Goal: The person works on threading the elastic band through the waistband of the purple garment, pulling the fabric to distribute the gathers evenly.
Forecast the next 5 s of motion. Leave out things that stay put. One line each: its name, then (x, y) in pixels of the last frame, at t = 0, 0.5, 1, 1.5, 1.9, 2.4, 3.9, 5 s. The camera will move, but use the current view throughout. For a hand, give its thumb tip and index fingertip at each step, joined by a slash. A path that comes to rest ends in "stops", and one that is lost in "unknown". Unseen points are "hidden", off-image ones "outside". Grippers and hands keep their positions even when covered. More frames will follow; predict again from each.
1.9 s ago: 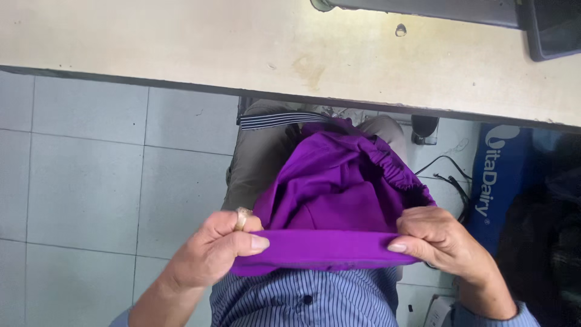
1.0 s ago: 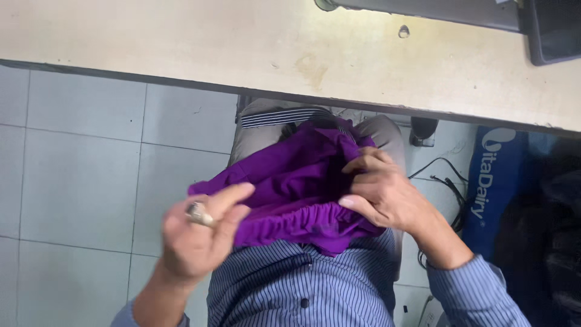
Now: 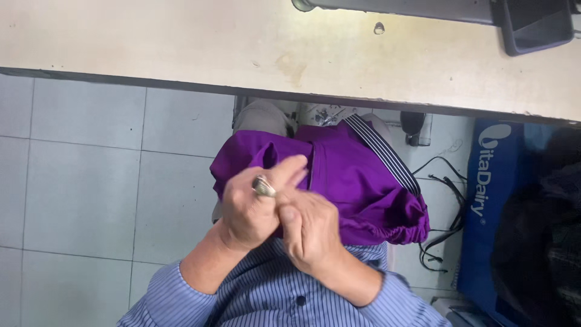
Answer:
purple garment: (327, 186) (314, 187) (305, 180) (297, 178) (289, 186) (279, 185) (300, 172) (309, 181)
black and white striped elastic band: (383, 153) (396, 155) (378, 152) (371, 155) (370, 158) (361, 151) (382, 125) hidden
left hand: (292, 173)/(281, 165) (192, 127)/(194, 125) (214, 157)/(213, 155) (295, 212)/(289, 194) (287, 264)/(252, 254) (279, 241)/(251, 242) (334, 214)/(304, 219) (337, 251)/(302, 253)
right hand: (289, 214)/(293, 216) (430, 247)/(450, 257) (442, 190)/(439, 185) (365, 229)/(373, 211) (370, 221)/(365, 201) (354, 192)/(353, 194) (338, 201)/(329, 210) (387, 203)/(395, 210)

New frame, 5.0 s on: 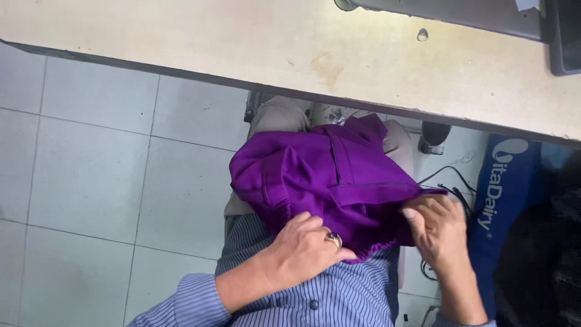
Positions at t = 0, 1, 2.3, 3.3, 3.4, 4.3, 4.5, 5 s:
purple garment: (327, 186) (545, 251) (291, 179) (278, 183) stops
left hand: (351, 261)/(316, 260) (482, 232)/(471, 219) (362, 213)/(363, 211) (359, 233)/(344, 211) (356, 239)/(337, 212) (350, 224)/(351, 216) (345, 234)/(330, 197) (344, 214)/(342, 197)
right hand: (405, 216)/(412, 224) outside (379, 225)/(384, 231) (354, 226)/(350, 217) (362, 227)/(362, 223) (357, 231)/(350, 209) (356, 225)/(348, 216) (367, 209)/(358, 206)

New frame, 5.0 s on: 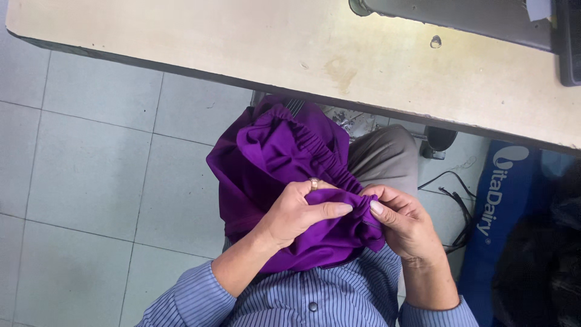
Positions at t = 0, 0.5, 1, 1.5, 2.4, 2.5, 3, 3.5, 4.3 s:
left hand: (351, 216)/(348, 199) (352, 216)/(343, 202) (348, 221)/(350, 214) (323, 190)/(326, 195) (336, 199)/(335, 197) (327, 192)/(327, 191) (336, 198)/(333, 198) (335, 202)/(337, 191) (356, 244)/(327, 254)
right hand: (373, 212)/(363, 208) (357, 222)/(351, 207) (362, 231)/(362, 226) (368, 218)/(378, 229) (342, 218)/(346, 206) (350, 217)/(360, 220) (345, 226)/(342, 212) (361, 221)/(365, 226) (365, 205)/(369, 230)

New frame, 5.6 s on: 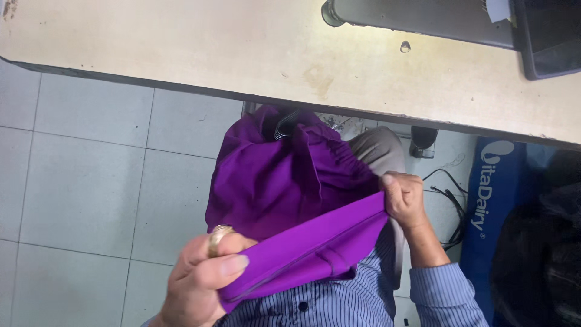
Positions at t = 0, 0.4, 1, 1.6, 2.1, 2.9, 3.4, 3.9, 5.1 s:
purple garment: (292, 202) (286, 195) (292, 183) (276, 183) (405, 242) (323, 185) (318, 185) (310, 185) (311, 185)
black and white striped elastic band: (284, 127) (298, 119) (297, 116) (290, 116) (299, 119) (230, 148) hidden hidden hidden
left hand: (244, 266)/(217, 278) (308, 254)/(278, 267) (332, 234)/(334, 222) (347, 240)/(335, 220) (351, 193)/(351, 189) (355, 222)/(350, 220) (354, 223)/(357, 214) (351, 227)/(344, 206) (333, 230)/(323, 213)
right hand: (383, 180)/(396, 204) (352, 170)/(369, 187) (357, 240)/(356, 242) (354, 233)/(344, 218) (535, 310)/(533, 319) (383, 222)/(382, 226) (355, 229)/(361, 227) (352, 233)/(346, 219) (361, 221)/(356, 220)

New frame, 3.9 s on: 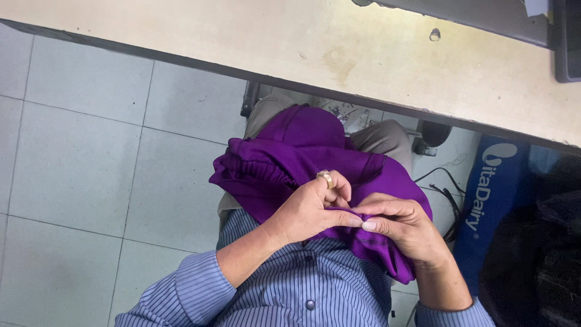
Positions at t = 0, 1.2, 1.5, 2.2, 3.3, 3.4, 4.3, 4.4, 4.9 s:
left hand: (359, 223)/(352, 201) (339, 225)/(330, 207) (334, 206)/(330, 204) (344, 216)/(330, 202) (339, 212)/(332, 197) (342, 212)/(337, 205) (330, 200)/(329, 196) (335, 206)/(331, 199) (335, 198)/(332, 198)
right hand: (357, 230)/(352, 214) (367, 217)/(362, 216) (364, 220)/(362, 223) (355, 221)/(345, 207) (365, 211)/(355, 210) (363, 211)/(354, 210) (352, 216)/(352, 215) (350, 217)/(351, 215) (343, 206)/(345, 198)

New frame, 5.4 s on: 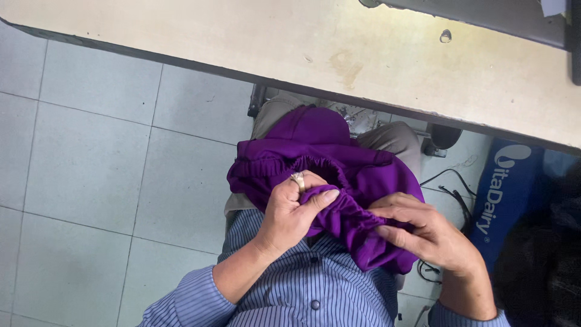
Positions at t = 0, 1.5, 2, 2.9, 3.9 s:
purple garment: (329, 180) (333, 178) (336, 189) (333, 191) (355, 188)
black and white striped elastic band: hidden hidden hidden (246, 165) (281, 131)
left hand: (335, 196)/(331, 199) (335, 214)/(341, 174) (336, 262)/(309, 265) (330, 260)/(295, 264) (357, 260)/(349, 269)
right hand: (379, 236)/(367, 220) (358, 225)/(359, 228) (415, 182)/(412, 180) (431, 180)/(432, 183) (382, 224)/(374, 217)

